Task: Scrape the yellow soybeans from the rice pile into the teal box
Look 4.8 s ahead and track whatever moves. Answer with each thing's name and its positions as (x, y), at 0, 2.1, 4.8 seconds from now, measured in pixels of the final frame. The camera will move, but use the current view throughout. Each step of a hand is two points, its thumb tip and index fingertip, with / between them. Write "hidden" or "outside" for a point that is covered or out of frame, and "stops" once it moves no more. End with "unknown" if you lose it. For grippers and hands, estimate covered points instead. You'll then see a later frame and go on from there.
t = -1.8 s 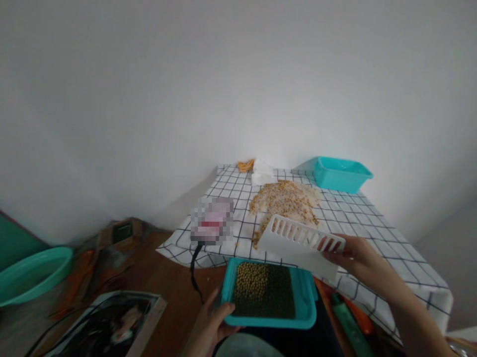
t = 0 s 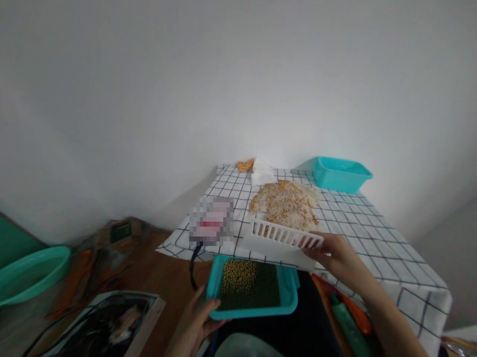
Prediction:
white slotted plastic scraper: (283, 241) (296, 234) (287, 214)
right hand: (303, 249)/(299, 253) (315, 236)/(302, 231) (310, 218)/(296, 213)

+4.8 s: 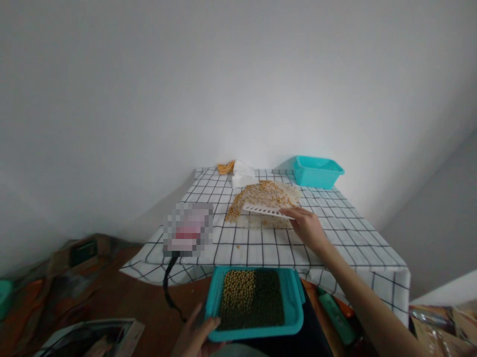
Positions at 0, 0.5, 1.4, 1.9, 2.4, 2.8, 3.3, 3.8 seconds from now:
white slotted plastic scraper: (268, 215) (272, 217) (278, 201) (268, 210) (268, 217) (286, 229) (275, 221) (280, 218)
right hand: (291, 217)/(277, 214) (292, 221)/(280, 216) (293, 204)/(286, 201) (287, 211)/(280, 211) (287, 217)/(280, 217) (303, 228)/(295, 227) (301, 221)/(293, 221) (296, 220)/(290, 219)

